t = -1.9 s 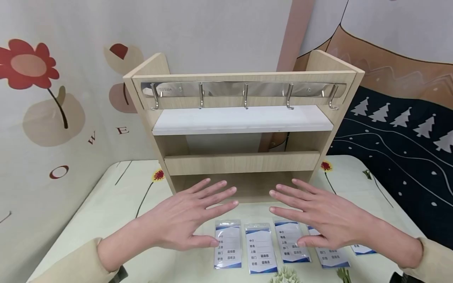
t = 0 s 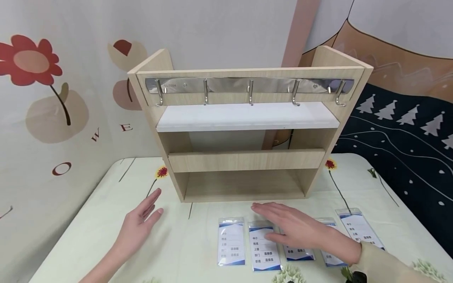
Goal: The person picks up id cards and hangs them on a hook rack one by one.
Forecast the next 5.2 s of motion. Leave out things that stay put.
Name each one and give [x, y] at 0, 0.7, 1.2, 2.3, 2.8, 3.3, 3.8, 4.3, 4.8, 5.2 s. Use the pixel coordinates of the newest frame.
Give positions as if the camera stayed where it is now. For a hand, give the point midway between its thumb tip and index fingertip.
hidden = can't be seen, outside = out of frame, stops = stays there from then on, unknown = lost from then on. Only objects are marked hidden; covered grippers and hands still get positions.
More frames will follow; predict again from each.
blue and white ID card in clear sleeve: [231, 242] [231, 242] [231, 242] [231, 242] [231, 242] [231, 241] [231, 242] [232, 242] [230, 238] [227, 231]
left hand: [155, 198] [162, 195] [168, 195] [175, 193] stops
right hand: [251, 223] [242, 227] [237, 223] [229, 225] [229, 224] [229, 224] [229, 227] [229, 225] [226, 219] [223, 212]

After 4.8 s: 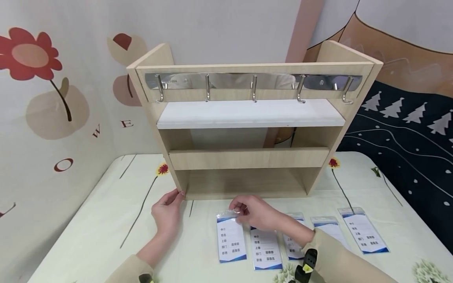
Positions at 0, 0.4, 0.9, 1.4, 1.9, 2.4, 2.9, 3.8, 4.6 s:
blue and white ID card in clear sleeve: [231, 237] [228, 230] [229, 210] [230, 197] [227, 181] [223, 170] [214, 158] [197, 143] [176, 131]
right hand: [227, 217] [224, 210] [228, 194] [230, 184] [229, 169] [225, 157] [217, 145] [200, 125] [181, 118]

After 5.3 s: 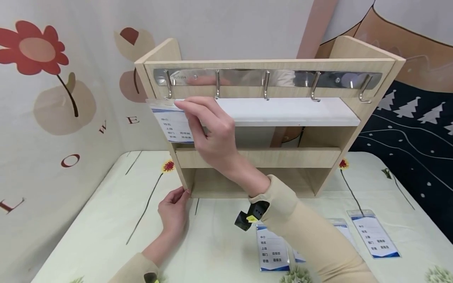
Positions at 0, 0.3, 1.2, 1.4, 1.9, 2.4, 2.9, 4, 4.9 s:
right hand: [174, 106] [171, 101] [171, 99] [172, 98] [176, 100] [196, 120] [247, 148] [267, 219] [268, 227]

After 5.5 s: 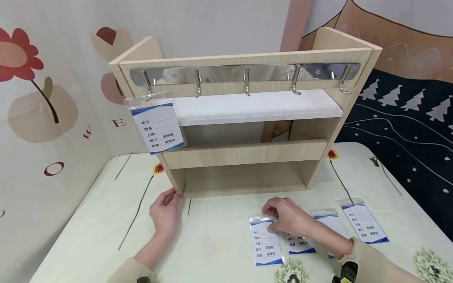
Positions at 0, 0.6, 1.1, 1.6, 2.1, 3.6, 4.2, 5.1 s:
blue and white ID card in clear sleeve: [266, 241] [266, 241] [266, 240] [259, 233] [254, 228] [247, 220] [237, 205] [229, 173]
right hand: [260, 223] [259, 224] [258, 222] [252, 212] [248, 206] [243, 204] [234, 191] [230, 162]

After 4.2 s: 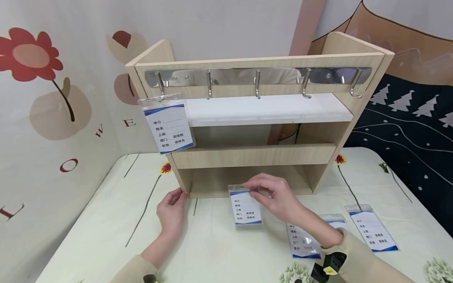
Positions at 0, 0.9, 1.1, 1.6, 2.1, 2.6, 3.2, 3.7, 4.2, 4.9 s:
blue and white ID card in clear sleeve: [245, 205] [240, 174] [238, 170] [233, 156] [228, 143] [218, 137] [212, 130] [209, 121] stops
right hand: [241, 192] [238, 163] [236, 158] [232, 142] [228, 129] [219, 118] [213, 110] [210, 99] [208, 98] [215, 106]

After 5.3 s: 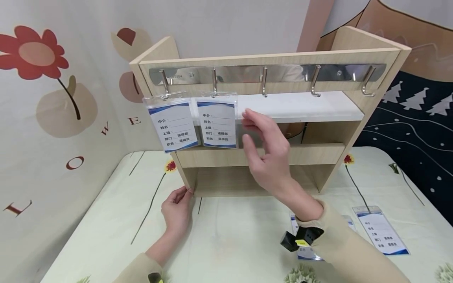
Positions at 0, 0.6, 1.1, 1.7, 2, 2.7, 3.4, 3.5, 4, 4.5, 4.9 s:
right hand: [240, 124] [276, 171] [292, 210] [301, 211] [300, 211] [300, 218] stops

